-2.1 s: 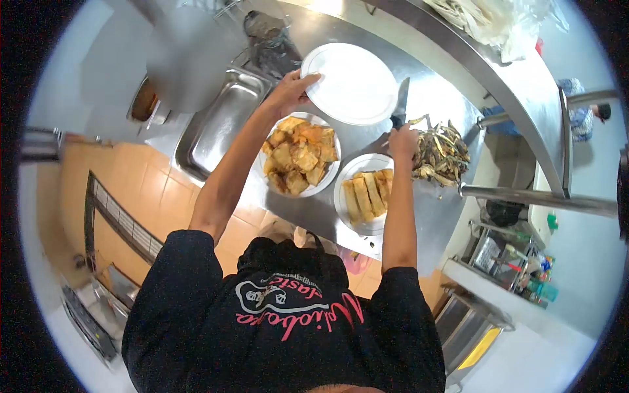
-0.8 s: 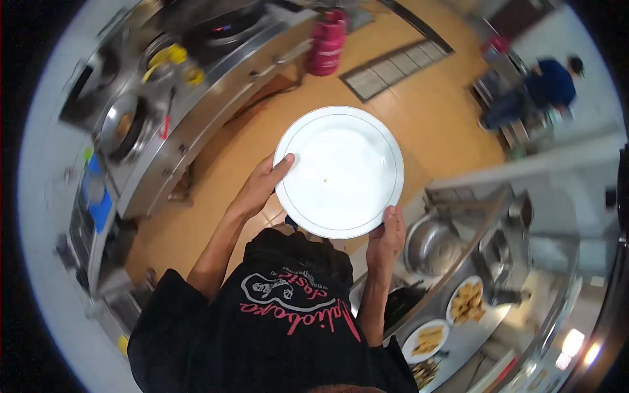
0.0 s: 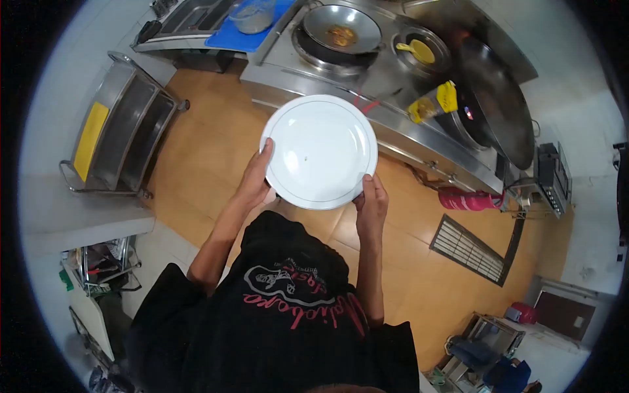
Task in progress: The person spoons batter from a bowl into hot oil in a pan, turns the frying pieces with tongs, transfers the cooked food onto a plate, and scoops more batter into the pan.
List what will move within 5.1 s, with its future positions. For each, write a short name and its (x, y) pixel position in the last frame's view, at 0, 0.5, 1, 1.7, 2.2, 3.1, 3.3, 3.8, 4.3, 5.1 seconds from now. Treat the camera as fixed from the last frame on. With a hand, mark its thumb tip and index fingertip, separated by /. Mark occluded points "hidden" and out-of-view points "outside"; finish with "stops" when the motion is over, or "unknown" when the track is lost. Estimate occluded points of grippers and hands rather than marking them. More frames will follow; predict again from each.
white round plate: (318, 152) (295, 83) (305, 55) (297, 36) (280, 36) (278, 32) (279, 32) (283, 31) stops
red-handled metal tongs: (371, 100) (371, 100) (369, 88) (377, 64) (343, 41) (340, 43) (342, 44) (349, 47) (352, 45) (353, 40)
left hand: (269, 138)/(286, 140) (252, 75)/(269, 82) (266, 49)/(278, 57) (264, 26)/(275, 35) (246, 31)/(257, 39) (247, 29)/(256, 39) (248, 28)/(258, 36) (254, 27)/(264, 34) (256, 27)/(265, 35) (260, 27)/(269, 34)
right hand: (367, 173)/(356, 169) (362, 101)/(358, 101) (352, 100)/(372, 94) (360, 74)/(377, 74) (340, 45)/(351, 42) (345, 41)/(341, 49) (347, 43)/(344, 49) (352, 46)/(349, 54) (355, 46)/(352, 52) (353, 40)/(353, 45)

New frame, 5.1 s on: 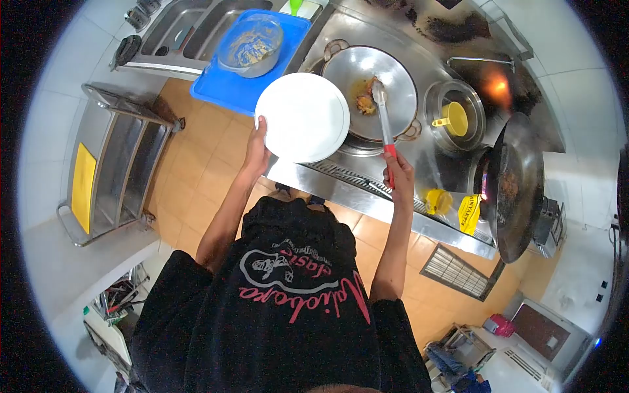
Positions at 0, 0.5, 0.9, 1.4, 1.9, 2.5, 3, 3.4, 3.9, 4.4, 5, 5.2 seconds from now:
white round plate: (302, 118) (304, 117) (312, 111) (311, 115) (309, 114) (308, 114) (304, 117) (293, 117) (285, 120) stops
red-handled metal tongs: (385, 131) (385, 134) (380, 125) (360, 128) (363, 129) (387, 136) (380, 126) (371, 126) (362, 118) stops
golden fried fritter: (372, 85) (371, 93) (351, 82) (321, 95) (317, 94) (316, 95) (312, 98) (299, 97) (289, 99) stops
golden fried fritter: (366, 104) (366, 104) (366, 104) (366, 104) (366, 104) (364, 104) (356, 99) (343, 93) stops
left hand: (261, 114)/(275, 113) (263, 114)/(277, 114) (273, 106)/(283, 106) (272, 110)/(283, 111) (269, 109)/(281, 109) (266, 109)/(280, 112) (262, 117)/(274, 116) (251, 120)/(263, 119) (244, 124)/(256, 122) (245, 122)/(257, 122) stops
right hand: (388, 152)/(385, 149) (386, 156)/(385, 153) (393, 163)/(399, 149) (383, 164)/(392, 141) (384, 164)/(392, 146) (391, 161)/(399, 153) (384, 146)/(389, 143) (377, 140)/(377, 136) (371, 142)/(377, 136) stops

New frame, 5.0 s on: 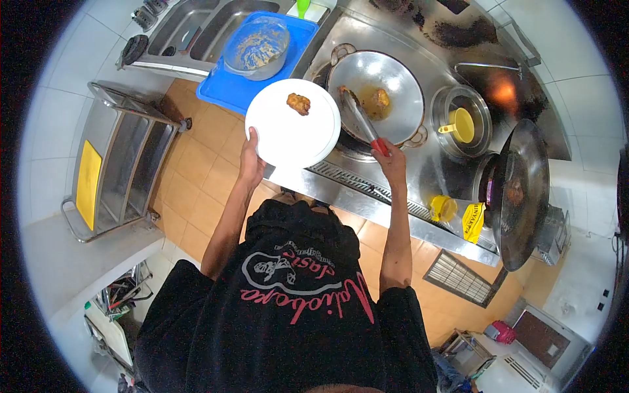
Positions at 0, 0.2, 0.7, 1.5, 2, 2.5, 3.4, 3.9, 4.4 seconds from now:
white round plate: (293, 124) (293, 123) (295, 121) (300, 120) (309, 114) (319, 108) (314, 108) (308, 113) (305, 111)
red-handled metal tongs: (366, 123) (368, 125) (373, 130) (377, 133) (391, 132) (373, 143) (394, 138) (395, 123) (395, 119)
golden fried fritter: (299, 103) (299, 103) (302, 101) (307, 101) (319, 95) (326, 89) (319, 87) (312, 92) (308, 90)
golden fried fritter: (346, 93) (348, 94) (353, 93) (360, 96) (367, 81) (341, 99) (338, 104) (330, 108) (327, 105)
left hand: (251, 125)/(264, 124) (252, 124)/(265, 124) (255, 121)/(268, 122) (260, 119)/(272, 120) (271, 111)/(284, 112) (279, 108)/(289, 107) (272, 108)/(286, 108) (265, 115)/(279, 113) (261, 116)/(276, 114)
right hand: (372, 149)/(380, 138) (374, 149)/(380, 139) (379, 153)/(382, 144) (384, 158)/(386, 150) (398, 165)/(403, 152) (389, 179)/(398, 161) (403, 179)/(415, 160) (400, 144)/(411, 134) (398, 139)/(406, 131)

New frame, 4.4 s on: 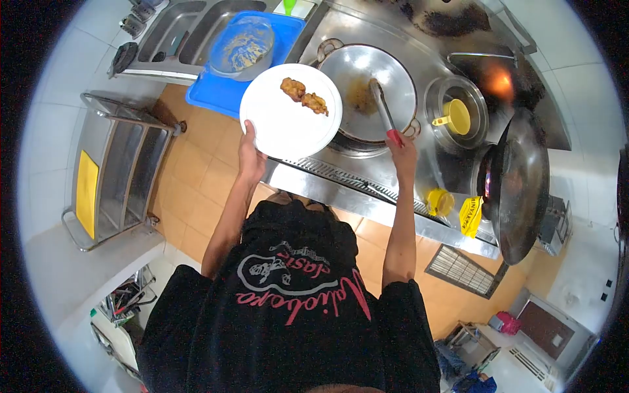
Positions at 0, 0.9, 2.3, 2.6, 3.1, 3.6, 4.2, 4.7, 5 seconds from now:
white round plate: (291, 111) (284, 112) (286, 113) (287, 113) (285, 115) (271, 129) (270, 157) (280, 158) (297, 165)
red-handled metal tongs: (385, 113) (362, 127) (371, 128) (364, 119) (312, 142) (368, 130) (388, 137) (387, 130) (420, 155)
golden fried fritter: (293, 89) (287, 90) (289, 93) (292, 92) (290, 93) (273, 108) (270, 138) (280, 138) (302, 146)
golden fried fritter: (314, 103) (307, 104) (309, 108) (311, 108) (309, 110) (290, 122) (288, 151) (301, 152) (319, 164)
golden fried fritter: (374, 85) (345, 90) (358, 94) (334, 67) (282, 103) (266, 115) (260, 146) (263, 146) (283, 150)
left hand: (247, 119)/(263, 115) (244, 119)/(259, 116) (248, 117)/(263, 116) (252, 116)/(266, 113) (252, 119)/(264, 117) (237, 136)/(252, 134) (236, 164)/(248, 160) (240, 167)/(250, 161) (253, 165)/(263, 162)
right hand: (390, 134)/(398, 126) (370, 151)/(373, 144) (376, 155)/(379, 148) (377, 163)/(386, 147) (339, 166)/(344, 141) (371, 166)/(388, 147) (385, 159)/(398, 154) (388, 154)/(404, 145) (410, 183)/(427, 177)

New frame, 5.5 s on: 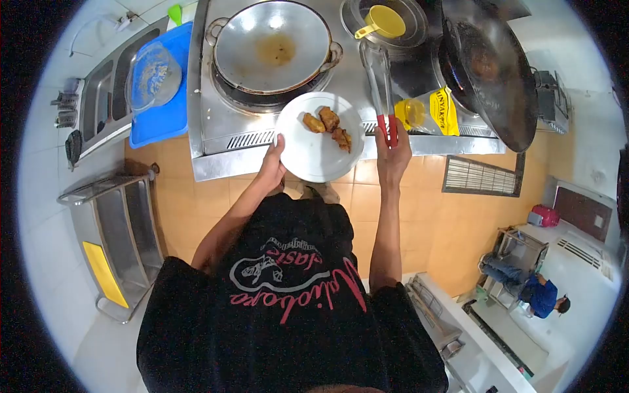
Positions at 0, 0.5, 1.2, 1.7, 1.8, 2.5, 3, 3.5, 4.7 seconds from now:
white round plate: (319, 137) (355, 119) (362, 94) (365, 91) stops
red-handled metal tongs: (382, 95) (405, 99) (411, 90) (406, 89) (404, 88) (294, 121) (327, 117) (373, 110) (334, 111)
golden fried fritter: (328, 118) (360, 102) (365, 78) stops
golden fried fritter: (341, 139) (375, 119) (380, 90) stops
golden fried fritter: (313, 123) (350, 107) (358, 84) stops
left hand: (280, 132)/(290, 132) (319, 116)/(325, 117) (336, 92)/(338, 96) (339, 96)/(333, 103) (339, 99)/(333, 104) (247, 153)/(243, 145) (232, 138)/(235, 133) (319, 125)/(324, 122) (200, 129)/(201, 120)
right hand: (380, 127)/(395, 118) (400, 124)/(412, 115) (406, 119)/(420, 109) (403, 120)/(415, 110) (400, 119)/(413, 107) (317, 148)/(325, 125) (328, 152)/(345, 136) (364, 134)/(384, 129) (280, 103)/(297, 78)

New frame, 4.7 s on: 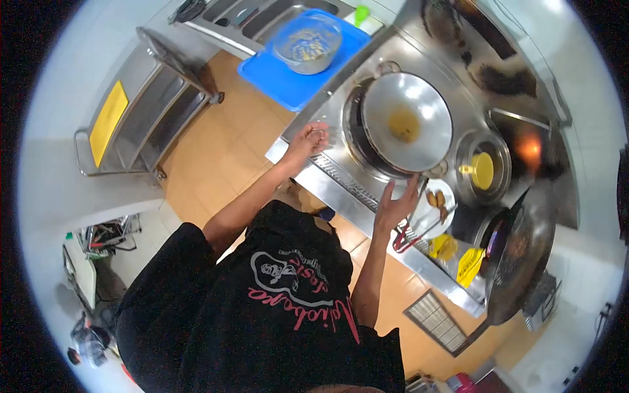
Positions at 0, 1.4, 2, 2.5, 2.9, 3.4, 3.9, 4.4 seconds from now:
clear batter bowl: (309, 43) (304, 48) (318, 62) (333, 80) (332, 83) (332, 83) (335, 80) (325, 80)
metal spoon: hidden hidden (322, 68) (333, 94) (310, 94) (305, 97) (354, 88) (416, 130)
left hand: (321, 132)/(327, 125) (281, 65)/(278, 55) (282, 86)/(274, 66) (292, 109)/(275, 74) (293, 115)/(277, 80) (293, 113)/(281, 80) (298, 109)/(290, 86) (291, 112)/(289, 101)
right hand: (393, 178)/(417, 173) (324, 51)/(323, 49) (342, 79)/(342, 74) (350, 113)/(345, 99) (331, 114)/(325, 100) (322, 109)/(315, 106) (373, 111)/(368, 103) (422, 145)/(423, 138)

